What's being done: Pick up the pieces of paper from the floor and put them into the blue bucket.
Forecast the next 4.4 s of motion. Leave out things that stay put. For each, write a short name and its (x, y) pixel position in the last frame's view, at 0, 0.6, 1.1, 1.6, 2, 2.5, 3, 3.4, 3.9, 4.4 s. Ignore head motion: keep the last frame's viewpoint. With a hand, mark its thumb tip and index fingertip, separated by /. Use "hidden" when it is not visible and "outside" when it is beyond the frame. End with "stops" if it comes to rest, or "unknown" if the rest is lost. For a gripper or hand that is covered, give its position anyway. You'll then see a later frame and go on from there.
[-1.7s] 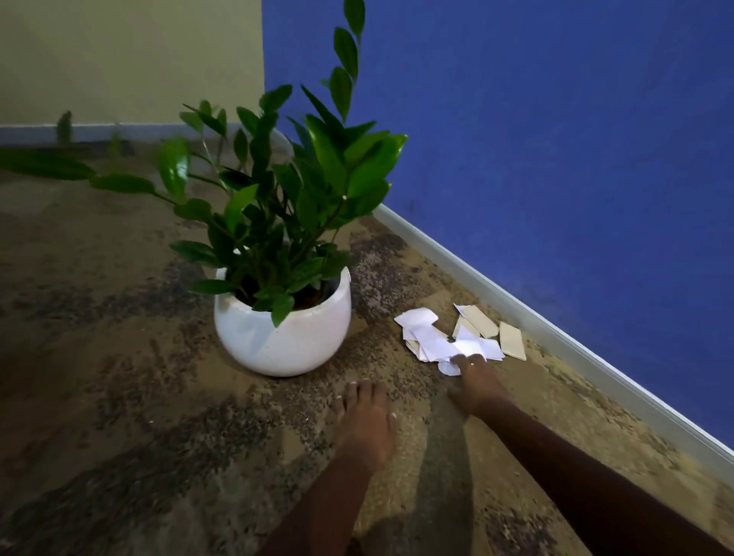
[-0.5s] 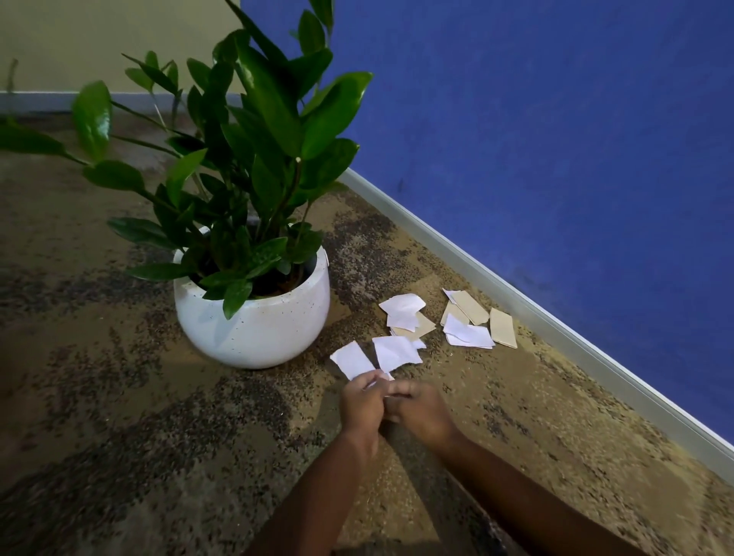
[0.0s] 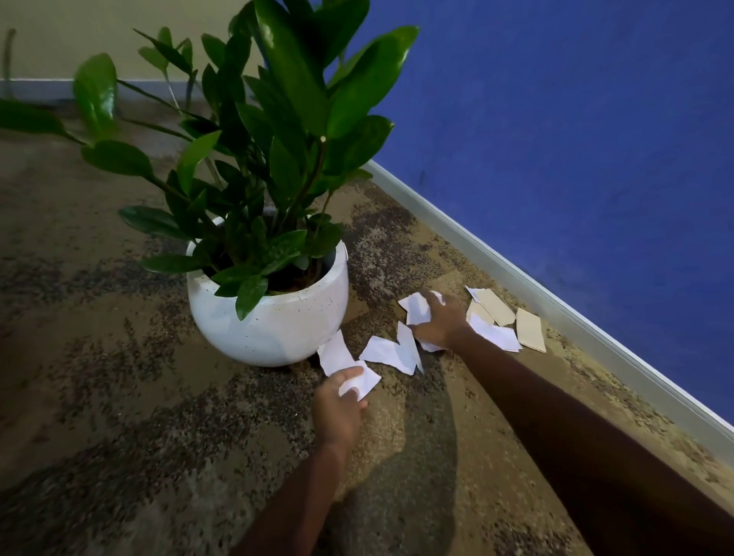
bunch of white paper scraps: (347, 367) (360, 379) (329, 405) (275, 422) (222, 406) outside outside outside outside outside
small white paper scrap: (417, 307) (419, 346) (423, 361) (400, 367) (363, 429) outside outside outside hidden hidden
left hand: (352, 394)/(363, 376) (368, 386)/(365, 376) (323, 409)/(312, 391) (267, 430)/(228, 391) (203, 418)/(167, 377) outside outside outside outside (207, 377)/(208, 336)
right hand: (397, 325)/(420, 293) (409, 378)/(406, 372) (376, 386)/(367, 381) (391, 372)/(406, 350) (360, 440)/(353, 449) (1, 421)/outside outside outside outside (233, 381)/(225, 350)

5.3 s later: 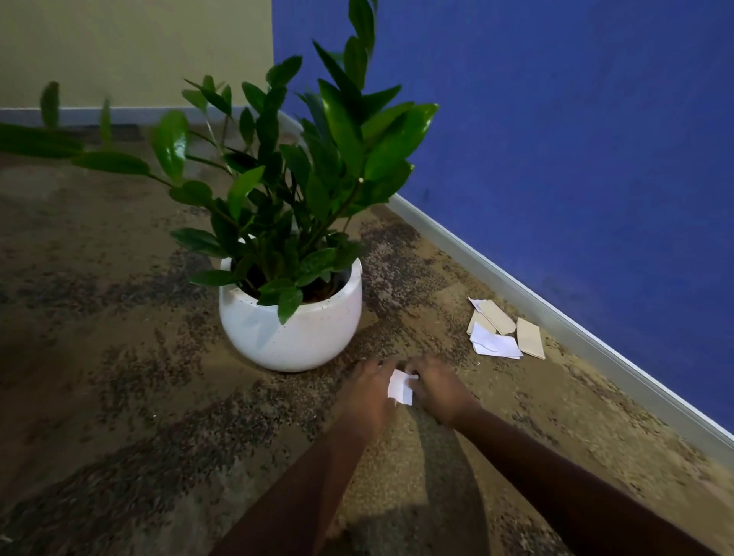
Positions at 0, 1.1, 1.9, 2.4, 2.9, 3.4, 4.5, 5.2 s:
white paper piece: (401, 386) (409, 374) (366, 351) (357, 352) (357, 353) (368, 377) (259, 393) (232, 388)
bunch of beige and white paper scraps: (494, 339) (492, 338) (392, 355) (389, 351) (389, 351) (396, 387) (281, 430) (247, 428)
beige paper piece: (494, 315) (494, 315) (494, 315) (472, 307) (481, 326) (477, 386) (325, 384) (304, 378)
left hand: (393, 389)/(397, 349) (401, 369)/(390, 362) (379, 371)/(367, 347) (379, 362)/(365, 354) (380, 360)/(366, 353) (387, 400)/(377, 387) (278, 420)/(256, 398) (235, 420)/(216, 403)
right hand: (410, 378)/(406, 370) (482, 351)/(483, 337) (458, 346)/(445, 344) (451, 337)/(462, 276) (455, 335)/(463, 305) (472, 375)/(476, 365) (320, 377)/(366, 351) (297, 380)/(317, 376)

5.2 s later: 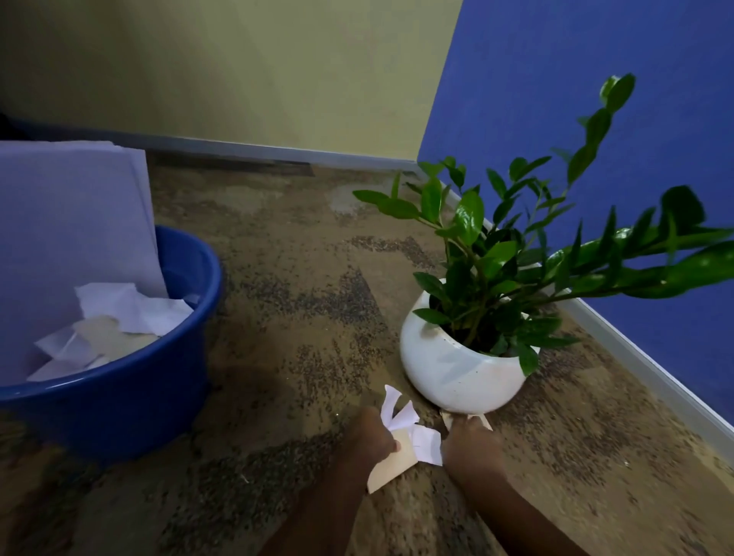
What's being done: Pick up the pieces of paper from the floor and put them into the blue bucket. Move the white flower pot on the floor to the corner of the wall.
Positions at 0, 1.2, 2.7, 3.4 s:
white paper piece: (395, 409) (306, 312) hidden hidden
bunch of beige and white paper scraps: (401, 451) (328, 365) (114, 327) (114, 327)
beige paper piece: (466, 421) (346, 333) hidden hidden
left hand: (399, 440)/(374, 419) (326, 337)/(327, 332) (182, 197)/(174, 149) (427, 44)/(403, 49)
right hand: (455, 421)/(462, 421) (367, 343)/(360, 338) (207, 271)/(208, 254) (530, 101)/(486, 101)

